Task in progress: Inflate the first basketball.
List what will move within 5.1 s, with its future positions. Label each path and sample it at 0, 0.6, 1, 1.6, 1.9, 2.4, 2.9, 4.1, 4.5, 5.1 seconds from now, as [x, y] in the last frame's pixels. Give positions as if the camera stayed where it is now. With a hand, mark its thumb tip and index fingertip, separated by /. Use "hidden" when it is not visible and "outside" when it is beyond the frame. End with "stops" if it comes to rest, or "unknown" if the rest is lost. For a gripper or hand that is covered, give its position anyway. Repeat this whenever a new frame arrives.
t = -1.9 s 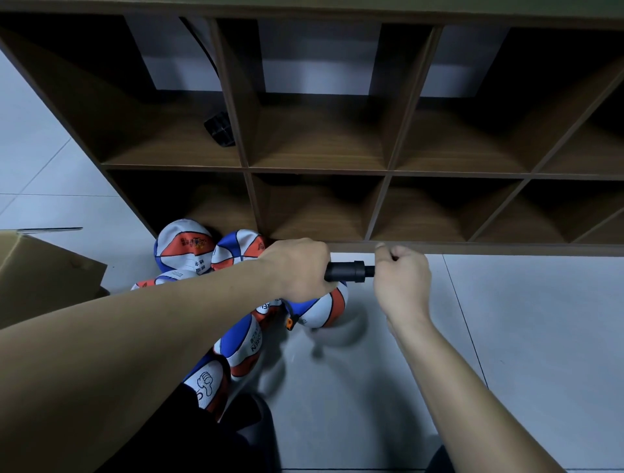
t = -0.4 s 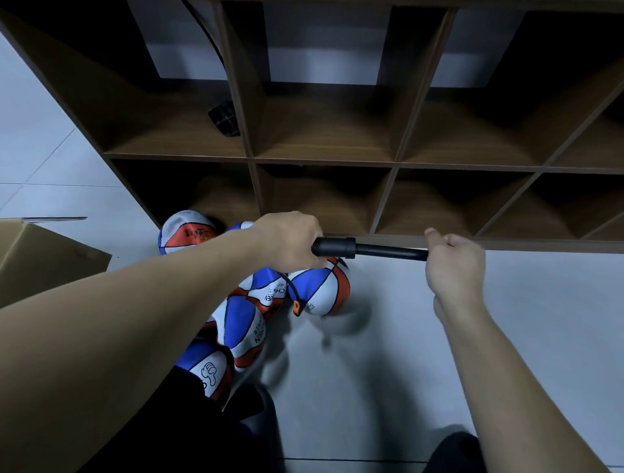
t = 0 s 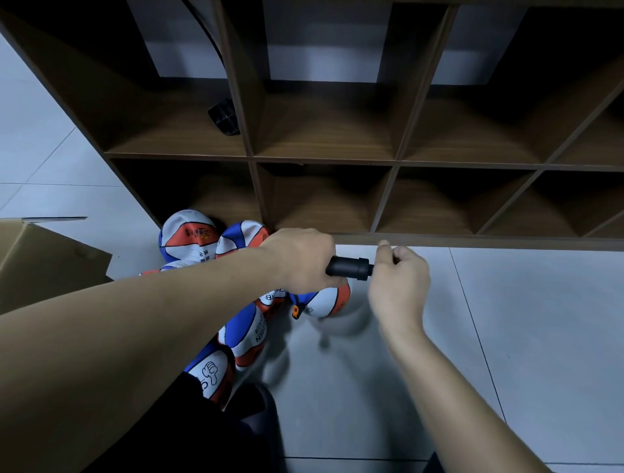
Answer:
black hand pump: [335, 266] [328, 258] [334, 264] [326, 251] [330, 272] [334, 263] stops
left hand: [346, 276]/[316, 272] [323, 272]/[298, 267] [339, 273]/[310, 269] [320, 263]/[297, 261] [325, 279]/[306, 279] [336, 277]/[309, 272] [321, 262]/[303, 264] [323, 269]/[306, 272] [334, 278]/[311, 273] [324, 270]/[303, 270]
right hand: [387, 243]/[391, 274] [423, 241]/[432, 271] [386, 242]/[395, 271] [422, 237]/[443, 262] [395, 252]/[403, 280] [386, 239]/[398, 270] [398, 245]/[405, 273] [388, 243]/[395, 272] [378, 240]/[386, 271] [395, 241]/[398, 271]

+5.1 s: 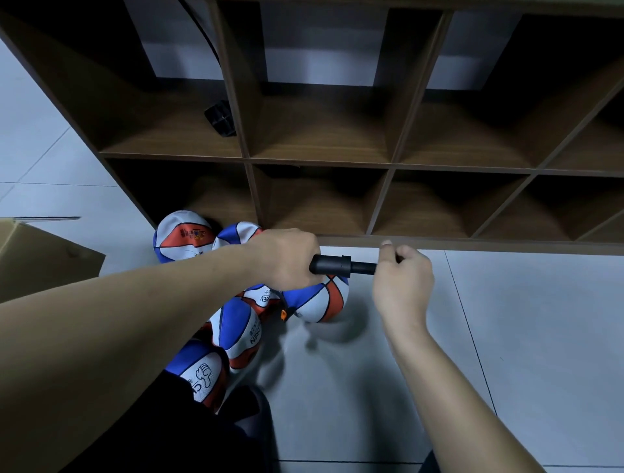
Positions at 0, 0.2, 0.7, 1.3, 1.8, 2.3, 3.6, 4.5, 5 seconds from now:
left hand: [319, 272]/[298, 272] [326, 273]/[304, 274] [315, 274]/[293, 269] [327, 275]/[306, 276] [312, 274]/[292, 270] [318, 278]/[299, 278] [330, 278]/[309, 280] [320, 274]/[301, 274] [321, 282]/[300, 277]
right hand: [390, 243]/[393, 273] [375, 244]/[375, 275] [424, 252]/[431, 273] [378, 253]/[383, 278] [408, 253]/[421, 277] [384, 258]/[388, 285] [380, 252]/[380, 281] [394, 251]/[396, 280] [382, 256]/[396, 283]

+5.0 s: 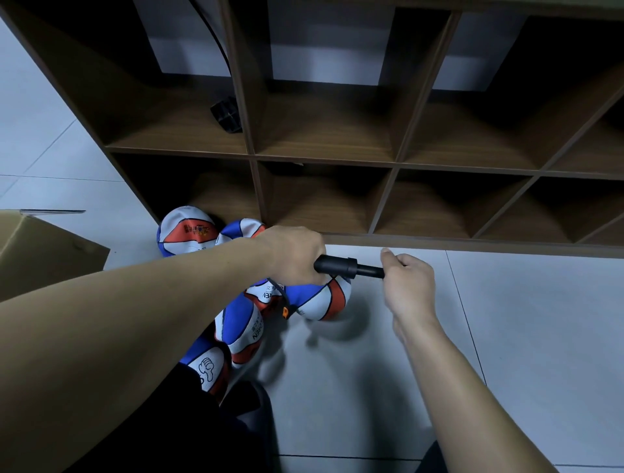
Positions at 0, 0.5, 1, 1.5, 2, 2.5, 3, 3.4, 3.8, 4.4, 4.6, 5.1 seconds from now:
black hand pump: [328, 264] [330, 262] [336, 269] [326, 264] [338, 273] [329, 267] [337, 275] [333, 263] [330, 264] [330, 272] [322, 258] [332, 259]
left hand: [325, 278]/[304, 273] [324, 270]/[305, 270] [339, 280]/[315, 276] [318, 271]/[298, 271] [341, 282]/[317, 282] [322, 277]/[298, 274] [337, 281]/[314, 281] [328, 275]/[308, 271] [320, 270]/[302, 270] [332, 283]/[308, 277] [316, 273]/[292, 266] [334, 265]/[310, 263]
right hand: [386, 253]/[399, 281] [405, 252]/[410, 278] [376, 250]/[382, 276] [412, 255]/[419, 279] [381, 249]/[383, 279] [424, 257]/[434, 280] [383, 253]/[383, 282] [405, 246]/[412, 275] [413, 260]/[422, 281] [370, 255]/[376, 280] [406, 247]/[410, 273] [396, 247]/[401, 270]

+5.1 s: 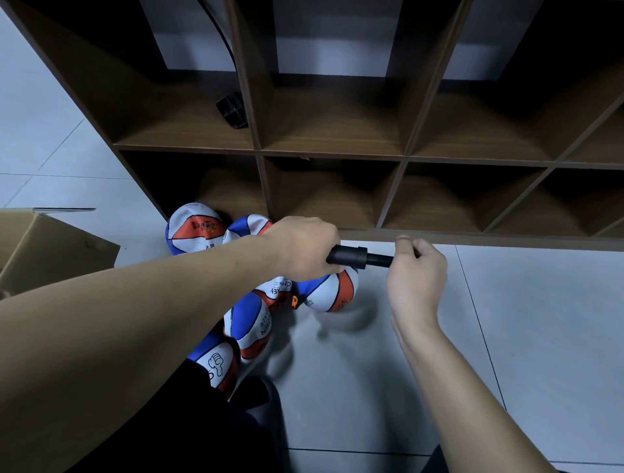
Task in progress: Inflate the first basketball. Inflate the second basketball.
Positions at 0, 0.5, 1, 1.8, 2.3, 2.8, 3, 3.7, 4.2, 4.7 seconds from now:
black hand pump: [339, 255] [333, 233] [309, 223] [289, 250] [325, 276] [331, 285] [331, 285] [332, 242] [299, 220] [277, 216]
red, white and blue basketball: [326, 283] [326, 283] [321, 281] [348, 290] [353, 314] [350, 319] [351, 320] [359, 315] [391, 250] [389, 251]
left hand: [341, 261]/[317, 259] [340, 248]/[314, 247] [317, 239]/[293, 236] [293, 266]/[280, 263] [347, 282]/[326, 299] [345, 307]/[333, 307] [342, 301]/[333, 307] [333, 265]/[324, 262] [307, 239]/[293, 243] [282, 235]/[267, 234]
right hand: [405, 243]/[410, 266] [358, 177]/[364, 199] [322, 295]/[304, 253] [336, 300]/[365, 255] [336, 320]/[365, 280] [325, 328]/[351, 283] [323, 341]/[351, 286] [342, 339]/[365, 278] [381, 265]/[402, 227] [379, 255]/[399, 220]

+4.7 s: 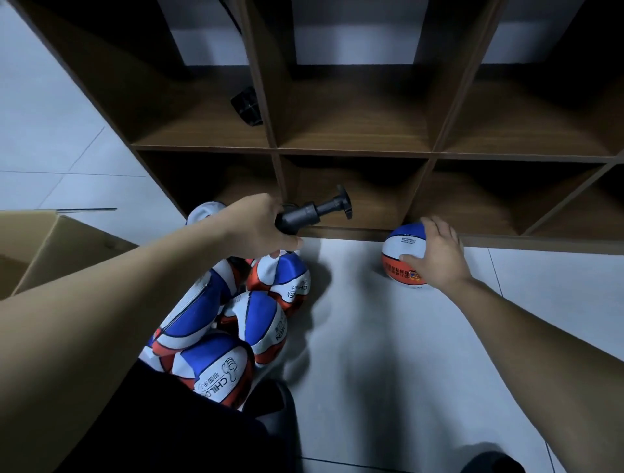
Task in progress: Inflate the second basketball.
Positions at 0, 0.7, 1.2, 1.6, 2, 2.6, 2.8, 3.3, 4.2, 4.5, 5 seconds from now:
black hand pump: [291, 220] [114, 258] [98, 259] [105, 202] [247, 220] [328, 235] [341, 230] [343, 215] [345, 212] [341, 219] [339, 223]
red, white and blue basketball: [192, 310] [74, 336] [75, 326] [26, 334] [297, 354] [331, 347] [343, 339] [361, 295] [344, 312] [328, 333] [355, 335]
left hand: [296, 241]/[280, 240] [127, 281]/[109, 288] [115, 279]/[102, 285] [137, 215]/[122, 229] [263, 242]/[243, 243] [331, 256]/[317, 249] [344, 251]/[332, 246] [358, 235]/[340, 240] [358, 239]/[340, 242] [361, 247]/[342, 248] [349, 254]/[338, 251]
right hand: [402, 260]/[425, 222] [189, 284]/[213, 271] [164, 276]/[199, 281] [175, 288]/[222, 248] [313, 326]/[342, 290] [331, 355]/[351, 318] [351, 333]/[361, 320] [381, 281]/[391, 270] [373, 285]/[368, 260] [334, 288]/[359, 283] [337, 289]/[363, 285]

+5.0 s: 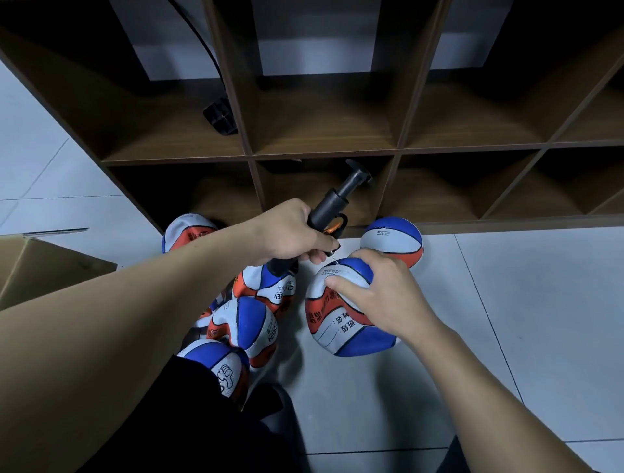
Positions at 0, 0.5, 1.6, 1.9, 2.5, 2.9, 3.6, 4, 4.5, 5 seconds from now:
black hand pump: [321, 217] [324, 223] [341, 232] [333, 234] [340, 245] [366, 277] [351, 282] [347, 283] [348, 275] [351, 284]
red, white and blue basketball: [351, 307] [360, 305] [370, 297] [365, 307] [365, 330] [369, 333] stops
left hand: [334, 244]/[322, 243] [335, 251]/[321, 248] [353, 255]/[334, 257] [345, 253]/[325, 253] [349, 263]/[335, 255] [366, 285]/[356, 278] [347, 287]/[325, 286] [350, 288]/[328, 287] [339, 279]/[323, 281] [348, 284]/[331, 286]
right hand: [326, 278]/[349, 273] [334, 274]/[362, 278] [344, 267]/[370, 273] [349, 280]/[374, 288] [362, 338]/[372, 308] [405, 236]/[396, 275] [423, 271]/[426, 289] [380, 260]/[376, 278] [440, 259]/[445, 281] [390, 263]/[386, 286]

